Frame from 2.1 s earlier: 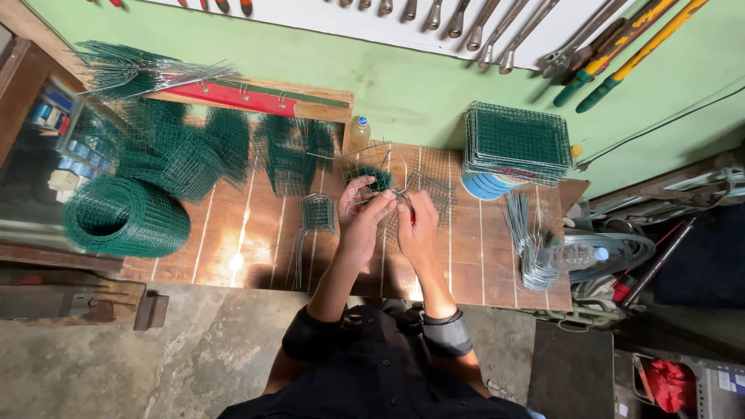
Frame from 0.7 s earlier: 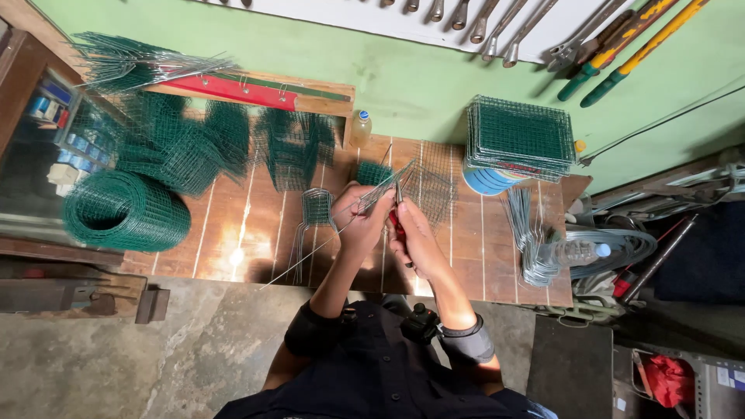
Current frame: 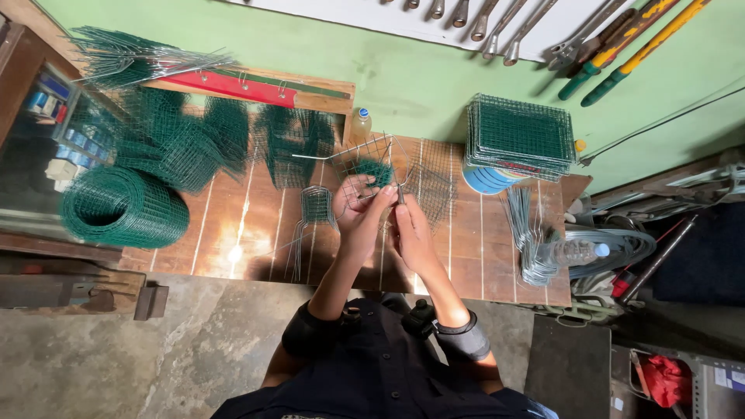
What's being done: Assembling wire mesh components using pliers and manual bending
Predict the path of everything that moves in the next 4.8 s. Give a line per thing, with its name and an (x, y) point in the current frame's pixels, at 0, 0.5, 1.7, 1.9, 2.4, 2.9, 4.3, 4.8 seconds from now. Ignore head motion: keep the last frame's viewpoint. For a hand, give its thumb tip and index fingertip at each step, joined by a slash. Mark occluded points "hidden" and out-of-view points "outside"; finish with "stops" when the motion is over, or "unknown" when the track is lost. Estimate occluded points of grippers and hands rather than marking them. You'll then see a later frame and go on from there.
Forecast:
red-handled pliers: (402, 209) (408, 207) (451, 202) (444, 203) (419, 216) (415, 213) stops
bent wire frame with mesh piece: (369, 170) (379, 167) (397, 170) (399, 172) (408, 179) (408, 176) (404, 171) (399, 163)
left hand: (386, 190)/(372, 177) (387, 193)/(377, 178) (389, 194)/(390, 182) (386, 193)/(390, 177) (376, 185)/(371, 160) (399, 203)/(401, 194) (384, 197)/(364, 160) (383, 197)/(379, 168)
right hand: (401, 206)/(390, 211) (407, 209)/(405, 194) (441, 193)/(433, 188) (442, 187)/(430, 191) (420, 202)/(415, 197) (410, 200)/(407, 196) (402, 202)/(403, 201) (395, 201)/(395, 199)

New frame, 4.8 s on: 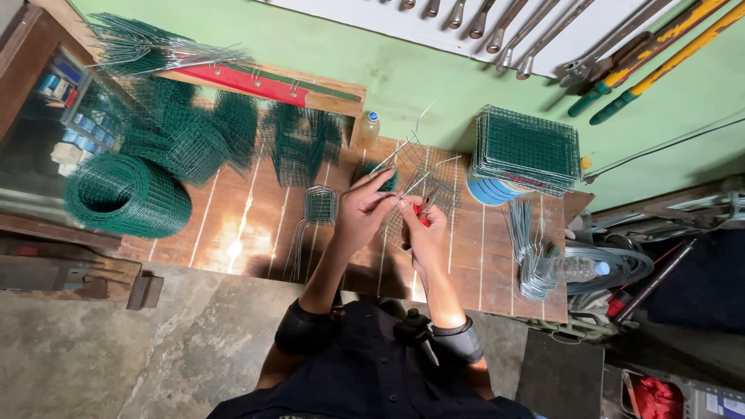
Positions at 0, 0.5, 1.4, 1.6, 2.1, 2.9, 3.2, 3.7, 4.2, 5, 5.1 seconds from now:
bent wire frame with mesh piece: (411, 166) (412, 166) (412, 168) (412, 169) (402, 162) (407, 166) (414, 175) (418, 182) (414, 182) (414, 173) (412, 172)
left hand: (393, 199)/(391, 171) (393, 200)/(392, 171) (390, 202)/(390, 169) (393, 204)/(392, 170) (391, 198)/(380, 162) (395, 202)/(386, 163) (395, 211)/(393, 169) (387, 215)/(393, 180) (389, 213)/(393, 178) (400, 202)/(390, 178) (401, 203)/(391, 173)
right hand: (404, 204)/(404, 202) (406, 201)/(406, 201) (402, 201)/(403, 208) (403, 202)/(403, 206) (418, 208)/(406, 204) (407, 210)/(410, 214) (407, 216)/(409, 215) (402, 222)/(407, 217) (406, 219)/(410, 208) (411, 212)/(411, 206) (414, 214)/(413, 205)

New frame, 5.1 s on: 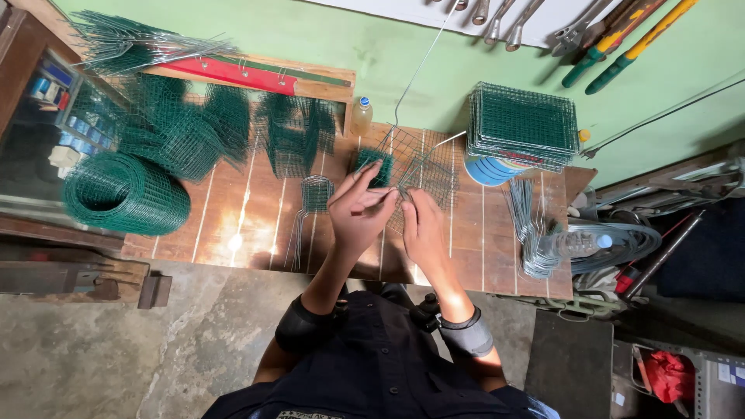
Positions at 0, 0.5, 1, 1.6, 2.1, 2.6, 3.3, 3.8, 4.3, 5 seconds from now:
red-handled pliers: (409, 203) (418, 207) (438, 210) (459, 194) (457, 191) (451, 186) (443, 193) (481, 182) (479, 174) (486, 172)
bent wire frame with mesh piece: (403, 158) (413, 161) (416, 160) (419, 170) (416, 170) (409, 190) (409, 172) (434, 171) stops
left hand: (393, 191)/(380, 161) (400, 202)/(388, 162) (397, 200)/(385, 160) (397, 210)/(388, 171) (396, 209)/(387, 169) (380, 188)/(384, 168) (394, 176)/(392, 172) (407, 204)/(406, 179) (413, 206)/(418, 152) (421, 211)/(422, 156)
right hand: (407, 202)/(405, 193) (414, 206)/(414, 202) (423, 198)/(418, 192) (450, 179)/(447, 185) (447, 176)/(443, 182) (439, 175)/(437, 183) (433, 183)/(432, 183) (471, 166)/(468, 170) (469, 158)/(465, 165) (472, 159)/(466, 153)

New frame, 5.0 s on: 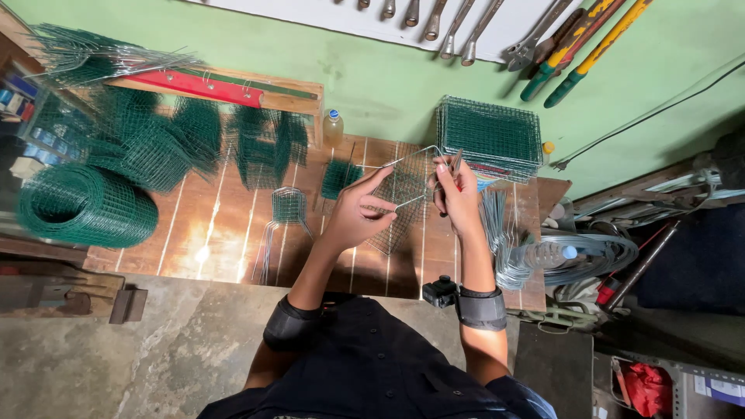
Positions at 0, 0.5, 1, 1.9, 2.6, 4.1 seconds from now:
red-handled pliers: (455, 178) (426, 212) (422, 216) (420, 220) (415, 224) (400, 225)
right hand: (441, 167)/(435, 161) (406, 212)/(409, 210) (400, 215)/(400, 212) (402, 213)/(404, 210) (398, 214)/(395, 213) (399, 202)/(397, 205)

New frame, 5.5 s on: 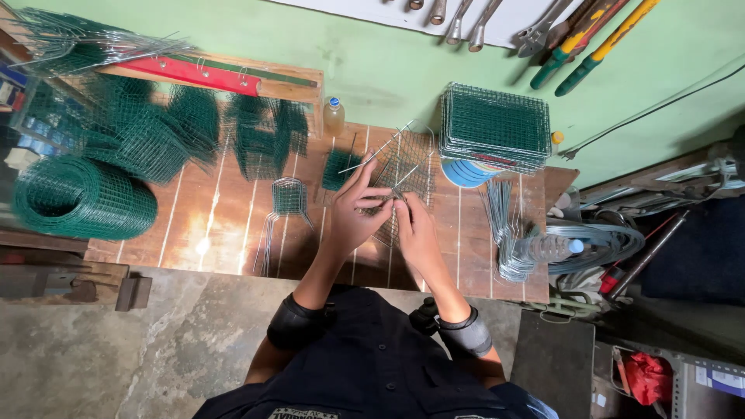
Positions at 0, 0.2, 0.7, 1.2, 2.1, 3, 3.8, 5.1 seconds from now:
bent wire frame with mesh piece: (399, 159) (399, 159) (400, 158) (393, 154) (401, 158) (414, 168) (407, 163) (416, 175)
left hand: (390, 202)/(375, 155) (389, 201)/(375, 154) (387, 199)/(378, 162) (389, 201)/(367, 156) (389, 201)/(373, 160) (389, 223)/(383, 160) (387, 193)/(390, 177) (395, 207)/(390, 193)

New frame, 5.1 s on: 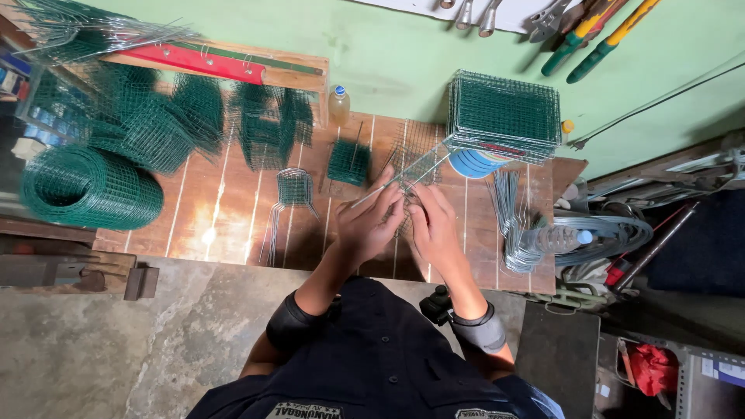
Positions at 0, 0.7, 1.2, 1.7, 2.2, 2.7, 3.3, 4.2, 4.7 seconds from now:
red-handled pliers: (411, 196) (414, 203) (411, 204) (410, 208) (417, 212) (444, 189) (441, 177) (436, 179) (428, 179)
bent wire frame with mesh piece: (421, 166) (416, 159) (413, 157) (415, 159) (408, 153) (414, 159) (419, 138) (414, 144) (404, 145)
left hand: (399, 199)/(395, 185) (401, 202)/(383, 162) (397, 213)/(378, 152) (394, 217)/(374, 151) (387, 210)/(364, 147) (388, 209)/(382, 146) (366, 162)/(367, 149) (393, 175)/(390, 151) (382, 171)/(378, 158)
right hand: (412, 205)/(411, 182) (416, 207)/(411, 190) (410, 207)/(404, 191) (409, 211)/(406, 206) (401, 210)/(408, 194) (437, 178)/(428, 180) (436, 162)/(435, 177) (428, 166)/(426, 184) (417, 165)/(417, 183)

